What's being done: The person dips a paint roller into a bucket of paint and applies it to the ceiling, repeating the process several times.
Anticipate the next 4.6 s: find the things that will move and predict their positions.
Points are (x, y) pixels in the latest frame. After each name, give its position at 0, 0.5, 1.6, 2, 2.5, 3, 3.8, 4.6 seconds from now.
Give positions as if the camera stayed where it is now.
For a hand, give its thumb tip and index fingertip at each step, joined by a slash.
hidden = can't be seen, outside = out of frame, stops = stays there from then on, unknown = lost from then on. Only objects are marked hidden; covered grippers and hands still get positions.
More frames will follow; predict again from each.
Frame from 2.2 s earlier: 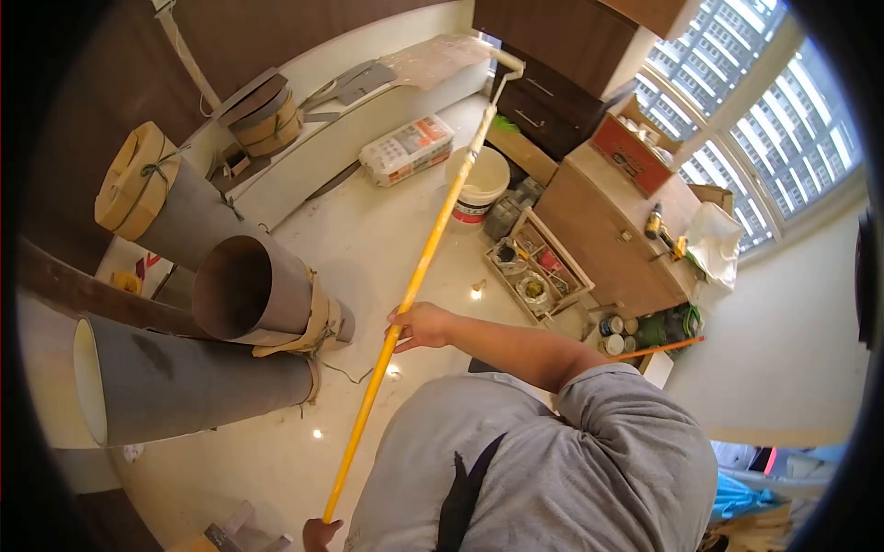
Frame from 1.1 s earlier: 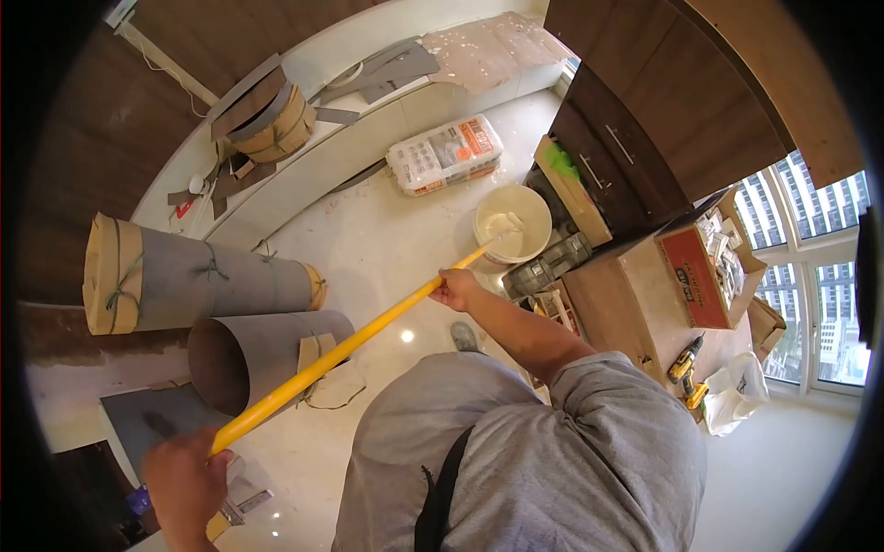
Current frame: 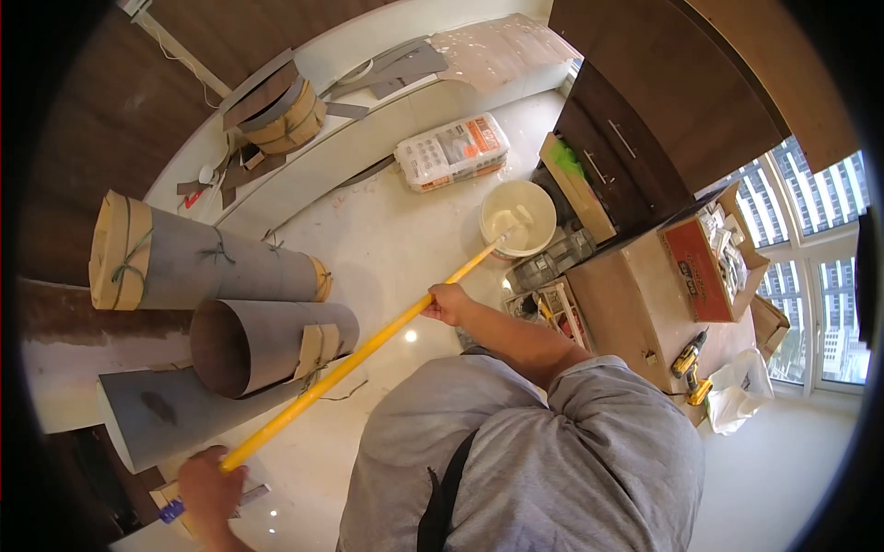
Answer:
paint roller with long yellow pole: (420, 306) (428, 241) (505, 116) (506, 120) (505, 136) (515, 135) (540, 188) (475, 347)
open white paint bucket: (518, 221) (518, 221) (518, 221) (518, 221) (518, 221) (459, 235) (495, 310) (500, 443)
left hand: (245, 472)/(226, 453) (327, 289)/(312, 276) (515, 23)/(533, 27) (537, 27)/(556, 32) (537, 62)/(554, 67) (542, 38)/(559, 53) (555, 77)/(576, 87) (393, 249)/(426, 232)
right hand: (428, 287)/(424, 291) (440, 226)/(432, 229) (431, 343)/(430, 348) (402, 370)/(411, 395) (75, 212)/(59, 215) (373, 344)/(387, 383) (418, 350)/(430, 372) (464, 466)/(481, 469)

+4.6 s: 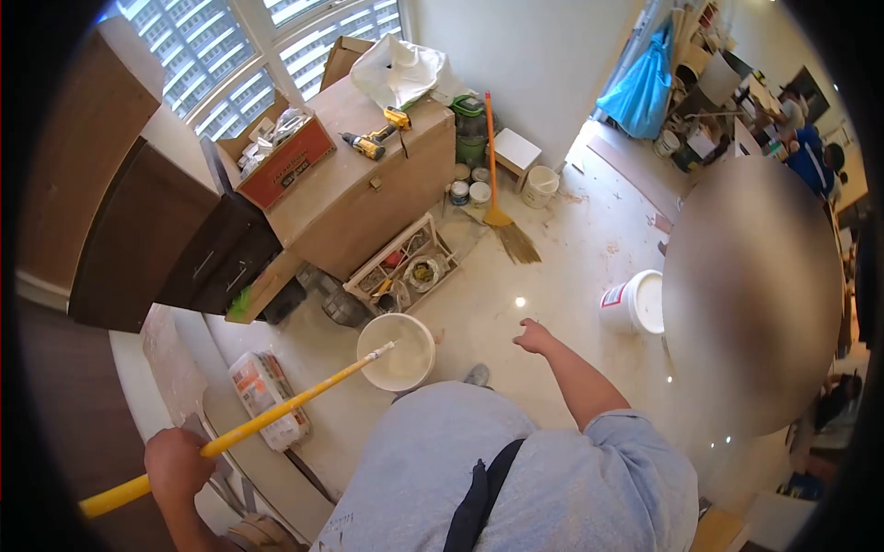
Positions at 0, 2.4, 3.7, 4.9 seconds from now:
paint roller with long yellow pole: (287, 406) (637, 304) outside hidden
open white paint bucket: (396, 352) (470, 307) stops
left hand: (212, 469)/(202, 451) (714, 292)/(711, 301) (639, 218)/(638, 224) outside
right hand: (510, 343)/(514, 322) (637, 318)/(634, 317) unknown

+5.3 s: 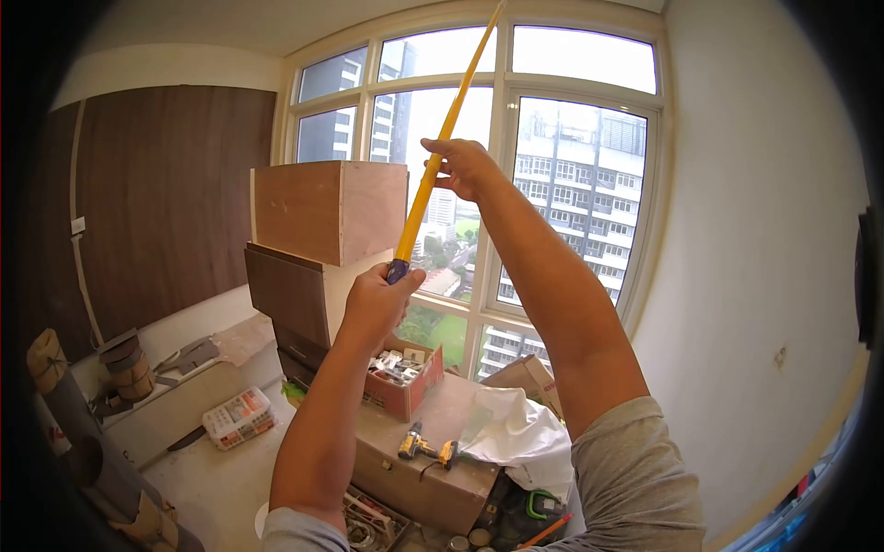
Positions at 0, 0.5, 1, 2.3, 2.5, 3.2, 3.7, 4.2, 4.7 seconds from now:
paint roller with long yellow pole: (443, 138) (387, 141) (233, 160) (436, 132) (421, 135) (260, 170) (267, 151) (373, 134) (380, 137)
left hand: (422, 271)/(409, 285) (352, 364)/(348, 367) (250, 510)/(247, 492) (411, 278)/(400, 280) (392, 293)/(383, 294) (265, 490)/(261, 463) (249, 417)/(251, 399) (340, 290)/(336, 287) (350, 272)/(343, 277)
right hand: (423, 141)/(425, 150) (350, 186)/(383, 175) (160, 350)/(236, 257) (417, 137)/(427, 144) (399, 147)/(420, 145) (193, 338)/(272, 247) (220, 231)/(284, 184) (350, 151)/(376, 147) (360, 146)/(379, 146)

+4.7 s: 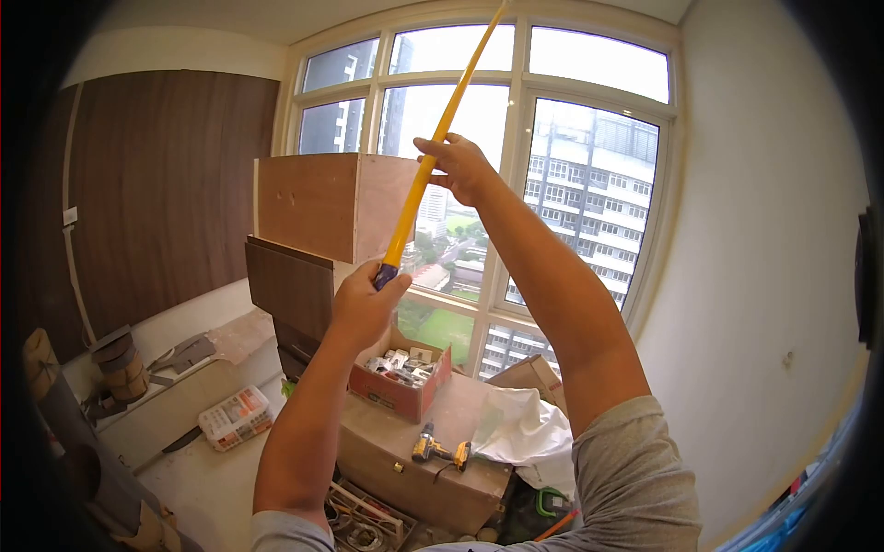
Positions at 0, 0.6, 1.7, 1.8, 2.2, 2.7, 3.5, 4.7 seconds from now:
paint roller with long yellow pole: (441, 132) (313, 155) (425, 129) (438, 126) (442, 134) (338, 149) (401, 144) (501, 136)
left hand: (406, 278)/(395, 282) (289, 471)/(280, 437) (379, 298)/(371, 290) (393, 280)/(385, 277) (398, 298)/(390, 298) (291, 482)/(277, 441) (338, 537)/(323, 493) (446, 353)/(435, 348)
right hand: (415, 140)/(427, 141) (241, 309)/(307, 205) (397, 139)/(422, 134) (411, 134)/(428, 132) (412, 156)/(426, 146) (266, 320)/(323, 203) (336, 376)/(390, 207) (464, 161)/(472, 148)

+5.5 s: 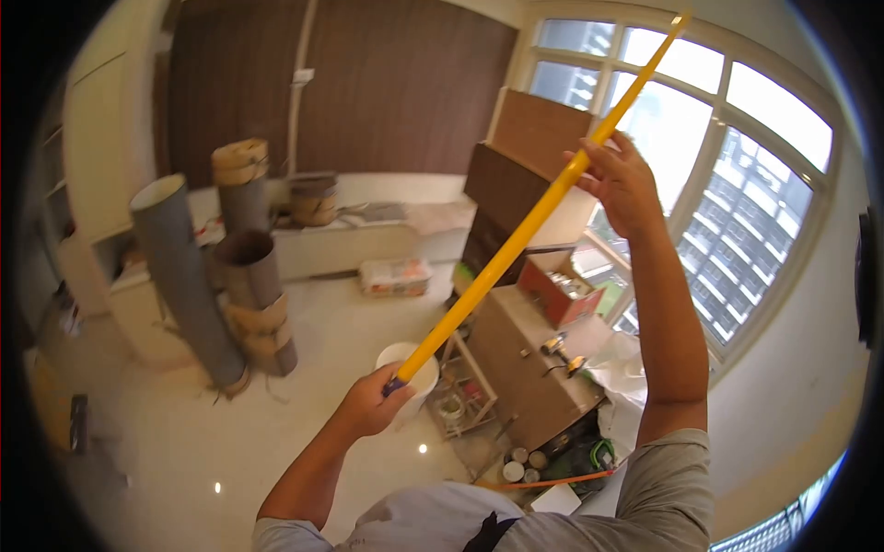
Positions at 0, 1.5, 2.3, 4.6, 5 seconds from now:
paint roller with long yellow pole: (573, 171) (348, 388) (354, 345) hidden (467, 347)
left hand: (411, 389)/(408, 369) (198, 446)/(176, 421) (210, 339)/(199, 310) unknown
right hand: (591, 141)/(594, 129) (361, 393)/(360, 398) (360, 368)/(359, 373) unknown

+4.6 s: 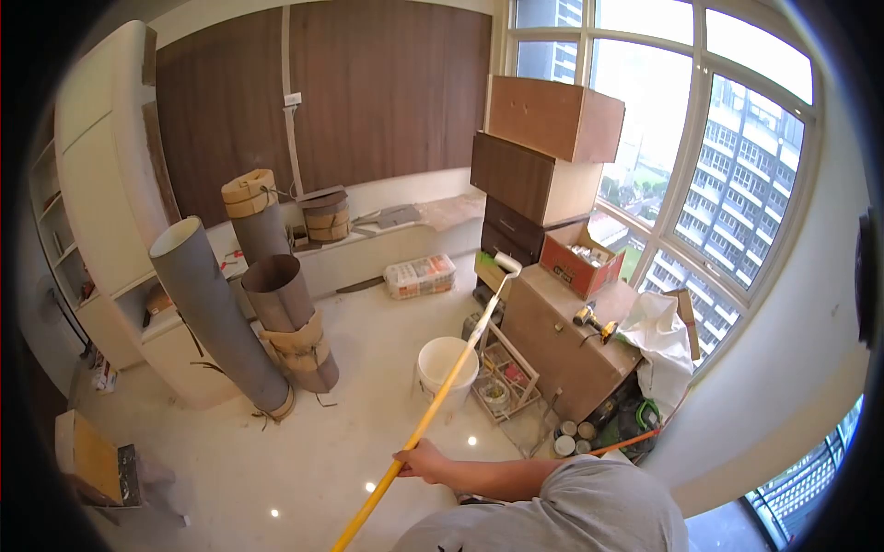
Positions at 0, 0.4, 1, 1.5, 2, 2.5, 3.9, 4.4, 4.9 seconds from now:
paint roller with long yellow pole: hidden (508, 324) (672, 160) (693, 119) (699, 116) (708, 120) (693, 125) (726, 125) (734, 121)

